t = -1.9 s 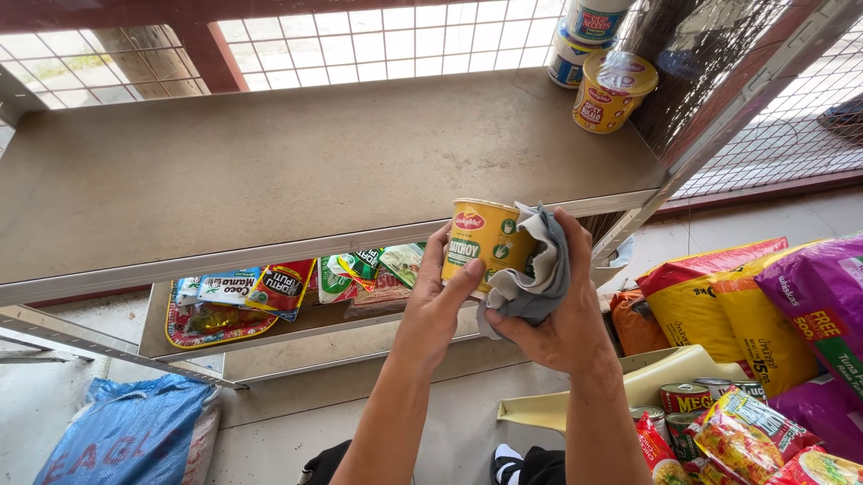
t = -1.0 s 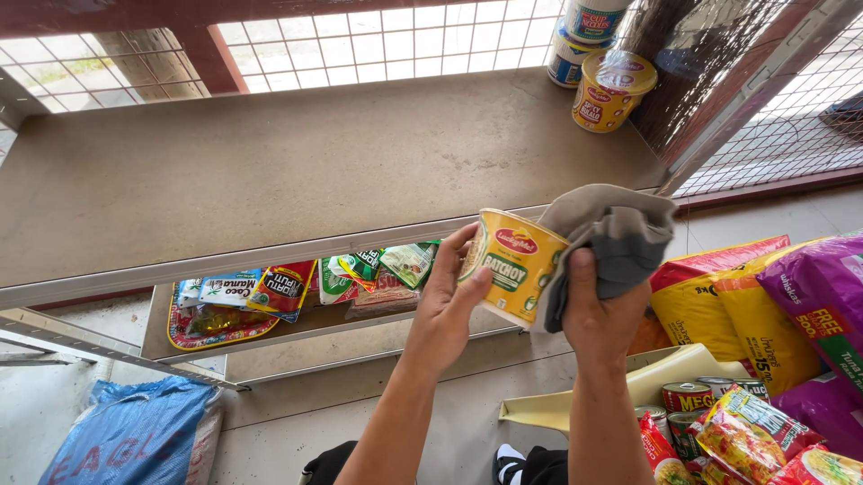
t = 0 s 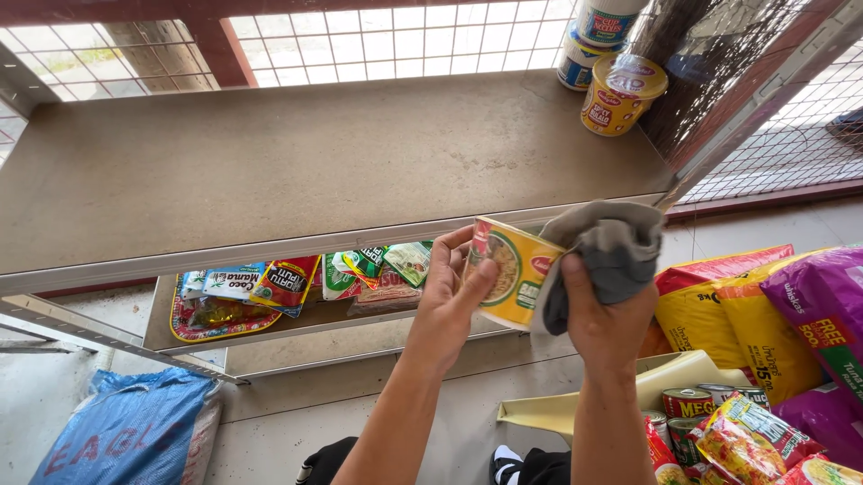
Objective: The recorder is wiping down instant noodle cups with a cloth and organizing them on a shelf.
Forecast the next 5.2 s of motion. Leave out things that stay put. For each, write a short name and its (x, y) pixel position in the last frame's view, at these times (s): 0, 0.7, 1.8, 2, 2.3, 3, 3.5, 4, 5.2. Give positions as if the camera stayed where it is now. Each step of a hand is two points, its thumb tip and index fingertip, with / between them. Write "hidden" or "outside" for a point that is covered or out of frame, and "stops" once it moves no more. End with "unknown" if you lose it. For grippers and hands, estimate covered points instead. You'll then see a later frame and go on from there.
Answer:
yellow Batchoy instant noodle cup: (512, 273) (508, 271) (509, 286) (514, 291) (504, 291) (501, 283) (493, 272) (493, 264) (511, 283)
gray wiping cloth: (603, 256) (564, 277) (577, 284) (608, 277) (575, 284) (572, 277) (556, 278) (552, 287) (589, 277)
left hand: (479, 259)/(481, 234) (487, 260)/(484, 229) (469, 248)/(502, 242) (491, 262)/(496, 238) (493, 267)/(504, 249) (477, 259)/(489, 241) (479, 253)/(473, 231) (480, 260)/(470, 228) (489, 260)/(491, 240)
right hand: (555, 271)/(576, 244) (533, 301)/(567, 251) (523, 307)/(568, 235) (563, 278)/(598, 237) (535, 310)/(561, 244) (541, 298)/(567, 241) (520, 313)/(564, 230) (538, 300)/(564, 235) (545, 292)/(566, 244)

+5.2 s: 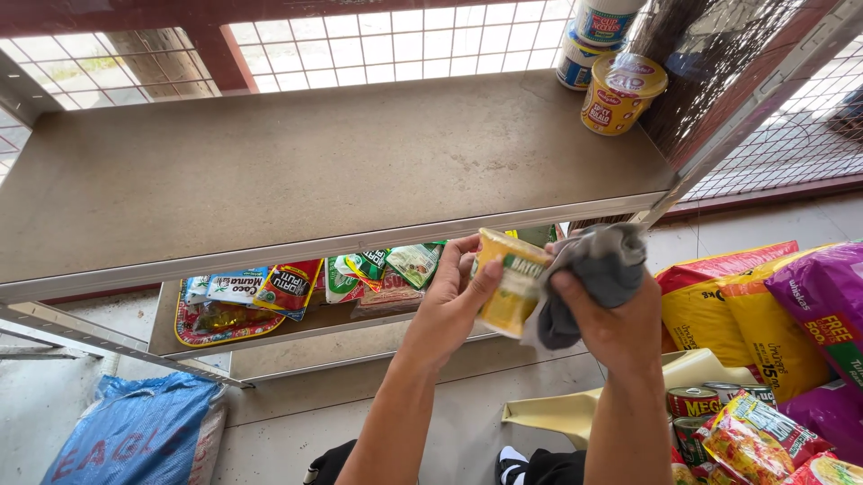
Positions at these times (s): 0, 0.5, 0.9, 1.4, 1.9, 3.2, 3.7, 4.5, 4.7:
yellow Batchoy instant noodle cup: (512, 283) (515, 275) (517, 272) (518, 263) (513, 254) (503, 269) (509, 275) (536, 275) (544, 299)
gray wiping cloth: (591, 276) (615, 265) (603, 268) (617, 261) (588, 271) (544, 297) (552, 293) (586, 320) (589, 303)
left hand: (489, 261)/(492, 240) (502, 265)/(494, 241) (500, 262)/(494, 238) (524, 286)/(492, 223) (517, 306)/(477, 216) (533, 314)/(491, 229) (532, 316)/(493, 229) (552, 325)/(510, 236) (566, 338)/(537, 247)
right hand: (546, 292)/(567, 243) (575, 259)/(588, 237) (563, 266)/(589, 226) (580, 257)/(586, 243) (557, 266)/(573, 246) (535, 315)/(532, 273) (543, 312)/(534, 276) (578, 322)/(568, 296) (588, 292)/(587, 266)

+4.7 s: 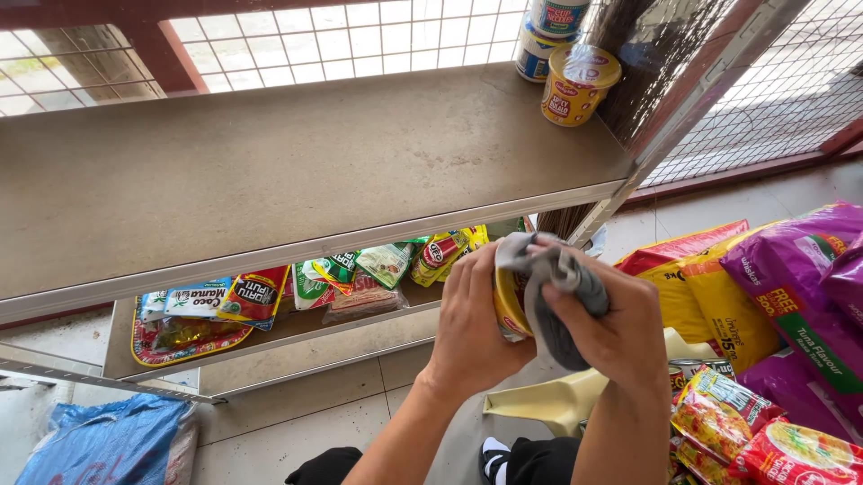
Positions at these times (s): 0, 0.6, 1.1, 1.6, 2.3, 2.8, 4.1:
yellow Batchoy instant noodle cup: (512, 292) (574, 280) (556, 273) (536, 269) (534, 302) (526, 306) (522, 283)
gray wiping cloth: (556, 294) (584, 337) (581, 339) (587, 330) (567, 297) (565, 299) (576, 297)
left hand: (535, 329)/(503, 241) (601, 362)/(569, 265) (586, 344)/(548, 248) (569, 333)/(519, 235) (560, 331)/(530, 240) (561, 336)/(525, 239) (552, 333)/(504, 233)
right hand: (554, 283)/(552, 258) (587, 361)/(589, 302) (586, 380)/(575, 321) (587, 361)/(576, 313) (565, 313)/(577, 268) (562, 315)/(574, 272) (563, 317)/(565, 279)

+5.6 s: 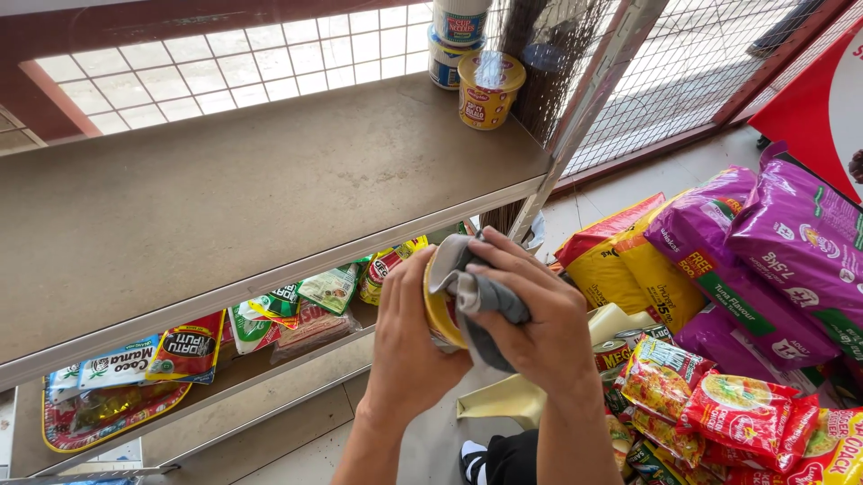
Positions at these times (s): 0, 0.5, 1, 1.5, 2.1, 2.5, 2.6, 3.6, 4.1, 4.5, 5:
yellow Batchoy instant noodle cup: (446, 304) (448, 307) (450, 301) (443, 294) (440, 298) (447, 289) (443, 317) (435, 323) (445, 318) (415, 258) (425, 269)
gray wiping cloth: (480, 296) (483, 296) (490, 299) (489, 297) (479, 299) (473, 338) (478, 313) (464, 298) (480, 285) (433, 328) (445, 349)
left hand: (474, 333)/(425, 247) (481, 336)/(430, 249) (476, 336)/(429, 250) (467, 326)/(413, 246) (459, 334)/(417, 250) (451, 346)/(426, 252) (455, 349)/(434, 257) (460, 353)/(428, 258) (467, 353)/(435, 254) (435, 314)/(392, 236) (461, 336)/(419, 256)
right hand: (472, 305)/(474, 268) (470, 308)/(475, 273) (479, 304)/(482, 283) (473, 300)/(479, 281) (459, 302)/(468, 279) (459, 354)/(454, 319) (462, 327)/(463, 298) (451, 329)/(453, 297) (463, 290)/(474, 265) (433, 419)/(417, 316) (459, 376)/(428, 318)

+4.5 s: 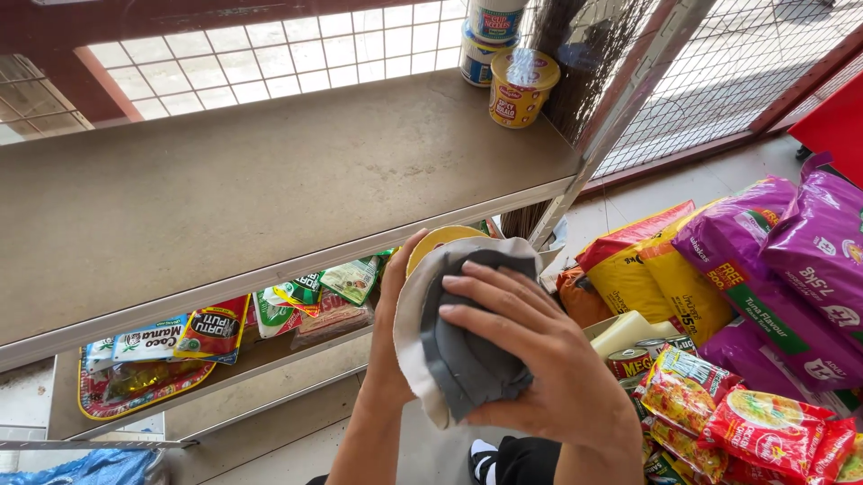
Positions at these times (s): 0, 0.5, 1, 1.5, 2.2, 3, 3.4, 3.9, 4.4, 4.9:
yellow Batchoy instant noodle cup: (445, 256) (455, 267) (463, 260) (468, 273) (479, 283) (469, 264) (470, 261) (463, 257) (461, 269) (447, 260)
gray wiping cloth: (462, 327) (474, 349) (470, 343) (485, 355) (512, 326) (487, 313) (488, 325) (482, 307) (483, 304) (445, 352)
left hand: (464, 313)/(423, 233) (487, 337)/(451, 254) (487, 330)/(452, 247) (499, 338)/(461, 256) (508, 341)/(461, 245) (500, 342)/(463, 259) (505, 335)/(443, 243) (500, 335)/(453, 258) (498, 338)/(454, 254) (463, 311)/(422, 242)
right hand: (459, 417)/(448, 314) (486, 377)/(458, 317) (495, 373)/(464, 310) (510, 376)/(472, 336) (523, 327)/(509, 279) (496, 357)/(484, 297) (492, 360)/(483, 302) (490, 347)/(475, 297) (488, 353)/(472, 298) (450, 406)/(435, 340)

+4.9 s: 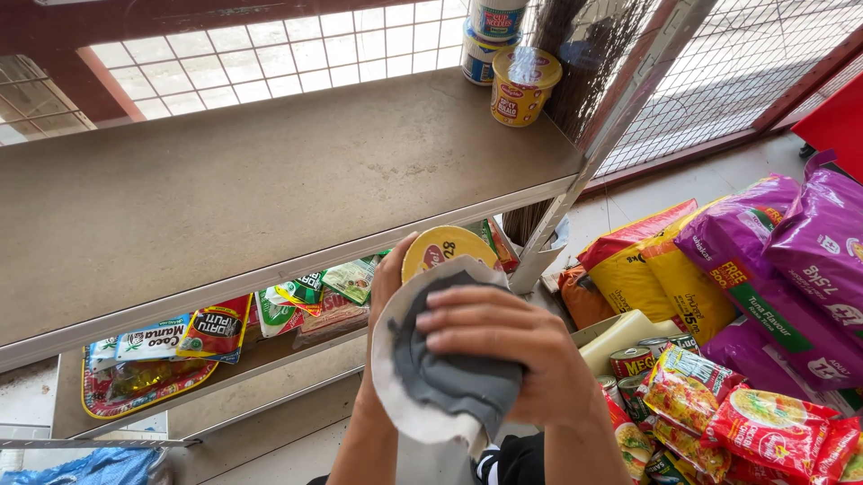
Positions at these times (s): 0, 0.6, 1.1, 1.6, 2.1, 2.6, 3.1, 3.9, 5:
yellow Batchoy instant noodle cup: (445, 261) (428, 271) (440, 285) (421, 281) (432, 260) (428, 255) (427, 246) (472, 238) (400, 266)
gray wiping cloth: (442, 353) (418, 381) (510, 284) (442, 293) (438, 345) (446, 316) (450, 286) (490, 328) (462, 290)
left hand: (462, 312)/(420, 244) (430, 299)/(387, 244) (468, 326)/(407, 237) (458, 325)/(400, 238) (464, 330)/(421, 251) (467, 323)/(421, 245) (473, 328)/(407, 231) (490, 318)/(446, 223) (378, 276)/(397, 233)
right hand: (448, 407)/(433, 341) (424, 413)/(400, 348) (498, 298)/(497, 246) (451, 319)/(450, 257) (459, 369)/(435, 304) (455, 345)/(445, 292) (469, 329)/(448, 268) (501, 369)/(479, 286) (450, 344)/(474, 218)

